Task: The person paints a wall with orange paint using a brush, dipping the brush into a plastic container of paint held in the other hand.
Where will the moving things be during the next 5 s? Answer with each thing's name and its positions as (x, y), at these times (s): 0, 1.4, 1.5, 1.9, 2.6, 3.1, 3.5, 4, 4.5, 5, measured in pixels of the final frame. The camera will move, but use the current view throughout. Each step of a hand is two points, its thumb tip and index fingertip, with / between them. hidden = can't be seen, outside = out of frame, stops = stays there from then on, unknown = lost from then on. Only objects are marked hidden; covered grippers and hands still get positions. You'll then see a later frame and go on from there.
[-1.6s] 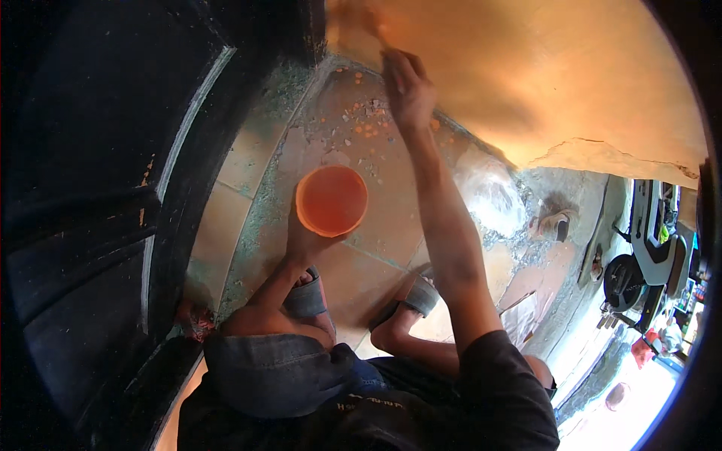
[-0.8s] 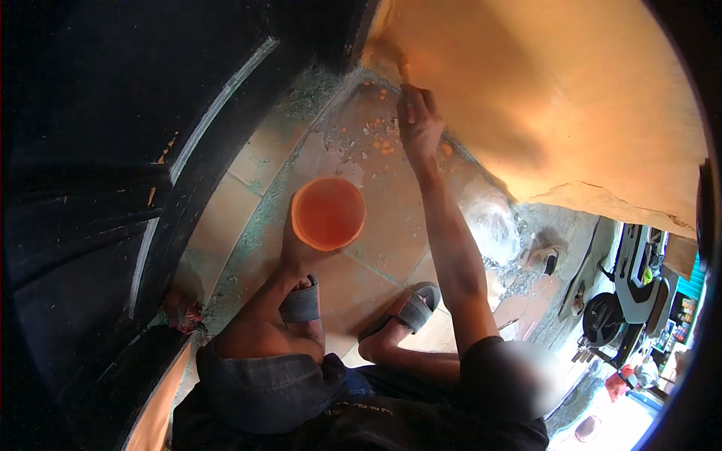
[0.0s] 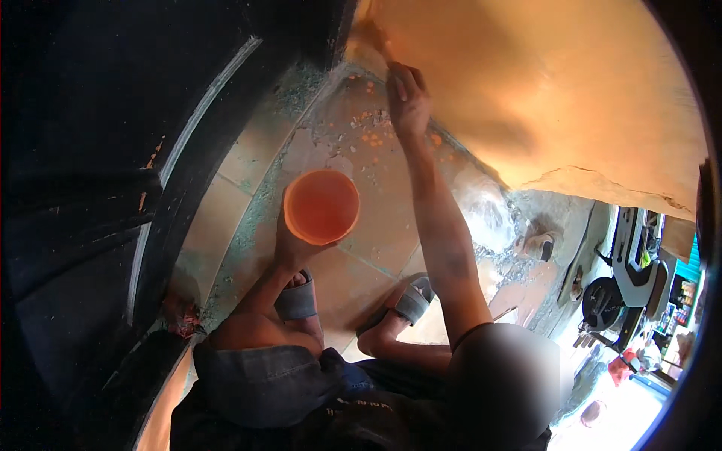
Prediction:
orange plastic paint container: (322, 206) (343, 202) (347, 208) (340, 206) (326, 203) (330, 210) (326, 212) (331, 207) (327, 210) (326, 216)
paint brush: (381, 45) (513, 173) (492, 154) (507, 162) (493, 150) (455, 104) (527, 191) (510, 169) (449, 125) (476, 141)
left hand: (338, 238)/(310, 190) (359, 236)/(348, 196) (365, 241)/(353, 200) (360, 238)/(347, 200) (357, 239)/(345, 202) (353, 243)/(341, 205) (354, 245)/(340, 204) (355, 241)/(343, 204) (354, 242)/(342, 204) (352, 246)/(339, 210)
right hand: (391, 86)/(392, 70) (502, 188)/(508, 185) (483, 179)/(492, 172) (496, 182)/(504, 177) (487, 180)/(492, 173) (461, 139)/(467, 135) (515, 200)/(521, 195) (498, 193)/(504, 185) (454, 152)/(458, 146) (470, 155)/(475, 148)

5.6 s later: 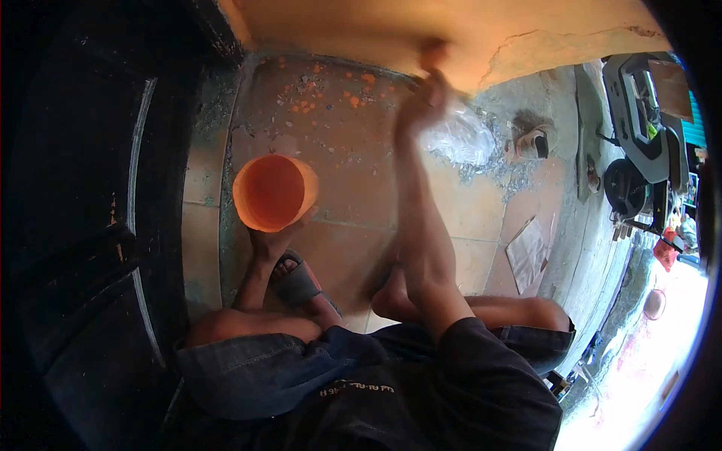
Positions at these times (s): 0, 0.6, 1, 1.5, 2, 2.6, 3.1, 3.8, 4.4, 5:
orange plastic paint container: (275, 193) (272, 190) (265, 191) (280, 187) (278, 186) (271, 187) (273, 191) (268, 195) (261, 196) (251, 199)
paint brush: (432, 59) (477, 68) (433, 59) (447, 65) (469, 94) (431, 75) (392, 68) (398, 69) (420, 77) (409, 78)
left hand: (309, 213)/(283, 184) (307, 213)/(280, 178) (318, 209)/(293, 175) (316, 206)/(291, 175) (316, 210)/(293, 175) (310, 209)/(283, 174) (310, 209)/(286, 178) (305, 212)/(278, 182) (300, 213)/(274, 184) (292, 217)/(260, 187)
right hand: (422, 77)/(425, 70) (461, 92)/(469, 84) (452, 100)/(455, 89) (452, 88)/(455, 80) (481, 112)/(485, 108) (433, 100)/(435, 92) (397, 82)/(400, 77) (396, 78)/(398, 73) (412, 90)/(410, 87) (403, 92)/(402, 85)

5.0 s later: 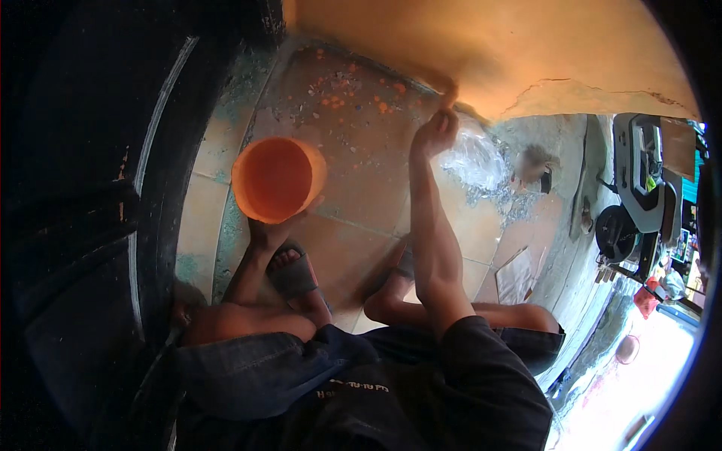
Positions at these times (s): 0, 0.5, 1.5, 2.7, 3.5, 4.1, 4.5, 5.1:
orange plastic paint container: (279, 179) (283, 160) (328, 119) (306, 128) (314, 106) (314, 101) (308, 97) (320, 104)
paint brush: (449, 98) (383, 43) (363, 112) (317, 115) (367, 98) (358, 90) (360, 79) (373, 73)
left hand: (316, 206)/(291, 170) (309, 180)/(281, 149) (339, 156)/(293, 81) (321, 160)/(283, 88) (327, 132)/(271, 92) (330, 128)/(289, 92) (330, 127)/(284, 89) (334, 132)/(288, 96)
right hand: (440, 110)/(441, 104) (404, 58)/(405, 55) (398, 163)/(384, 143) (321, 163)/(307, 144) (426, 93)/(408, 98) (425, 86)/(404, 90) (414, 94)/(404, 89) (435, 93)/(421, 82)

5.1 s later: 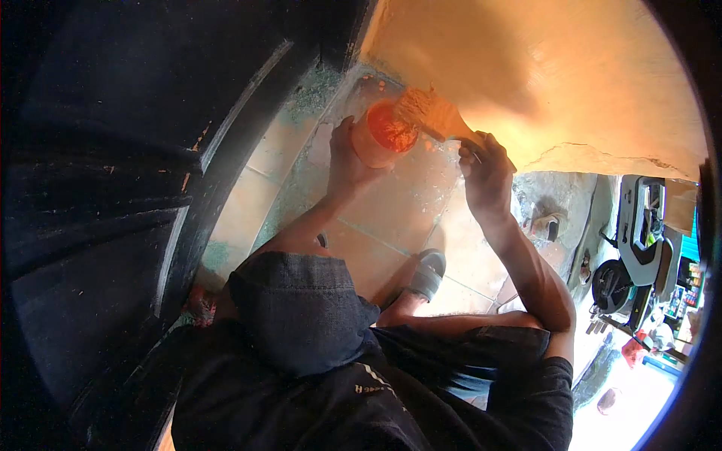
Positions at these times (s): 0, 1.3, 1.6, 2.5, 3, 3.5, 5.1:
orange plastic paint container: (384, 133) (362, 131) (358, 126) (364, 125) (368, 135) (343, 186) (344, 15)
paint brush: (441, 120) (405, 127) (404, 125) (417, 124) (439, 109) (398, 83) (407, 86)
left hand: (390, 160)/(358, 120) (383, 154)/(354, 115) (379, 149)/(348, 110) (379, 154)/(347, 111) (381, 161)/(350, 123) (356, 200)/(325, 163) (381, 83)/(358, 23)
right hand: (487, 146)/(476, 135) (457, 151)/(441, 142) (455, 150)/(441, 142) (444, 156)/(441, 158) (460, 139)/(453, 155) (403, 111)/(410, 106) (413, 113)/(418, 102)

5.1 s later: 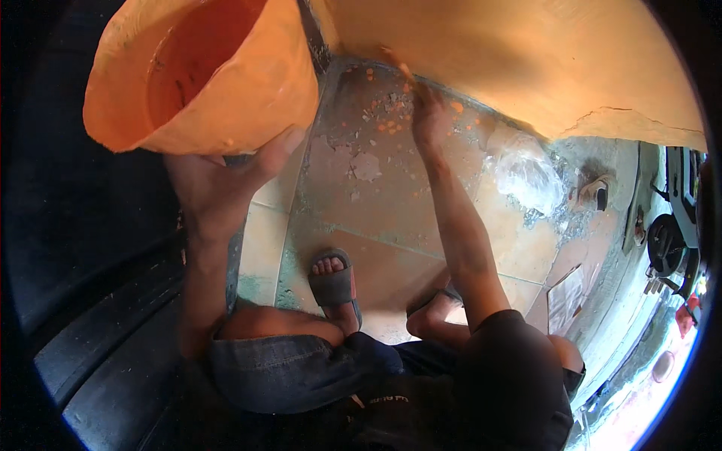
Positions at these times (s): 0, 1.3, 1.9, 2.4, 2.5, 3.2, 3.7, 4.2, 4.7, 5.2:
orange plastic paint container: (203, 73) (245, 70) (254, 63) (287, 63) (278, 62) (315, 59) (319, 60) (326, 58) (331, 54) (334, 56)
paint brush: (399, 65) (477, 104) (486, 107) (501, 110) (507, 118) (521, 129) (510, 120) (461, 100) (488, 115) (518, 132)
left hand: (295, 134)/(237, 62) (340, 139)/(277, 47) (339, 130)/(277, 43) (365, 134)/(297, 38) (372, 134)/(307, 36) (387, 141)/(340, 52) (390, 140)/(338, 41) (391, 136)/(331, 49) (395, 136)/(351, 52) (398, 142)/(352, 56)
right hand: (416, 96)/(418, 81) (479, 131)/(482, 127) (488, 135)/(491, 128) (503, 133)/(506, 130) (511, 145)/(514, 143) (522, 157)/(527, 152) (514, 146)/(517, 144) (475, 125)/(478, 125) (502, 146)/(503, 143) (524, 159)/(526, 156)

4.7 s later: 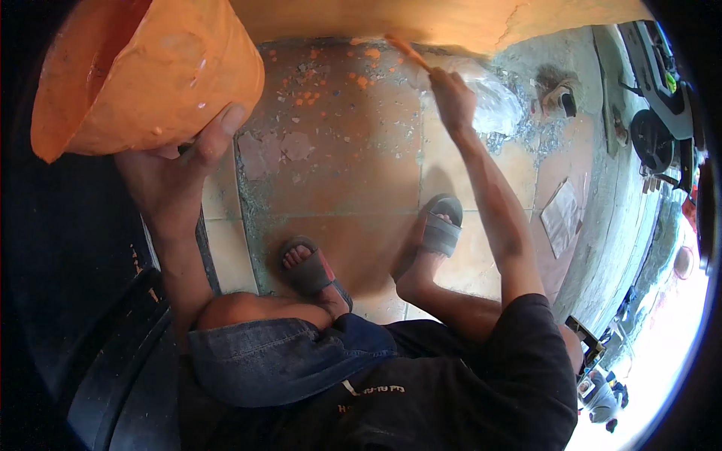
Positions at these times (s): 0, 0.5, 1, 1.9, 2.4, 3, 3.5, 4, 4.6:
orange plastic paint container: (149, 74) (147, 76) (164, 64) (85, 156) (80, 180) (93, 163) (96, 153) (98, 152) (90, 145)
paint brush: (410, 53) (449, 60) (475, 63) (306, 72) (269, 61) (295, 49) (294, 54) (376, 47) (357, 47)
left hand: (236, 112)/(176, 59) (236, 116)/(175, 62) (250, 109)/(177, 49) (169, 172)/(107, 129) (157, 192)/(97, 158) (171, 178)/(110, 139) (173, 174)/(118, 135) (177, 173)/(116, 128) (182, 171)/(118, 125)
right hand: (435, 79)/(435, 76) (464, 85)/(465, 82) (487, 86)/(488, 86) (324, 93)/(337, 88) (283, 76)/(293, 66) (312, 63)/(324, 56) (311, 70)/(320, 60) (393, 68)/(399, 61) (379, 66)/(387, 60)

